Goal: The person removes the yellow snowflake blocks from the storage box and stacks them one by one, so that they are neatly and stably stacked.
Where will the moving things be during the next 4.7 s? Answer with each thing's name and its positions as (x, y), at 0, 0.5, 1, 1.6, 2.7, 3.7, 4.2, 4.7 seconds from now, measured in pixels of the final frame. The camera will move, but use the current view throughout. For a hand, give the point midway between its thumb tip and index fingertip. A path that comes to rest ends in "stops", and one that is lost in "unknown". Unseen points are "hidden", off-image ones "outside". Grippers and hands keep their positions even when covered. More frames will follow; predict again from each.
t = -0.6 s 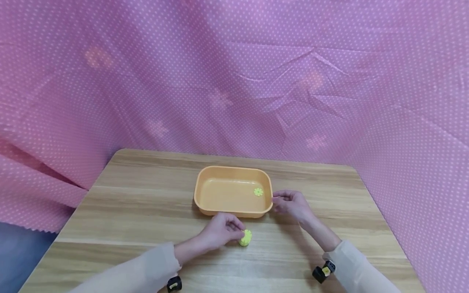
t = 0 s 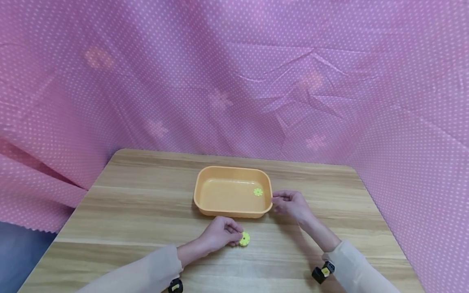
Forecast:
left hand: (240, 235) (240, 233) (240, 232) (246, 211) (252, 187) (256, 189) (256, 193) (256, 198)

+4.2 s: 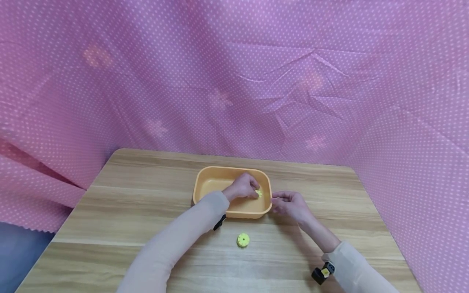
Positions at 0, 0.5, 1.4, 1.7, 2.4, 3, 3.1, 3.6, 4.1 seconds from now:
yellow snowflake block: (258, 194) (258, 197) (256, 198) (255, 194) (246, 194) (245, 207) (245, 210) (246, 228) (245, 237)
left hand: (255, 193) (255, 198) (252, 196) (250, 192) (240, 191) (239, 205) (239, 208) (242, 225) (240, 234)

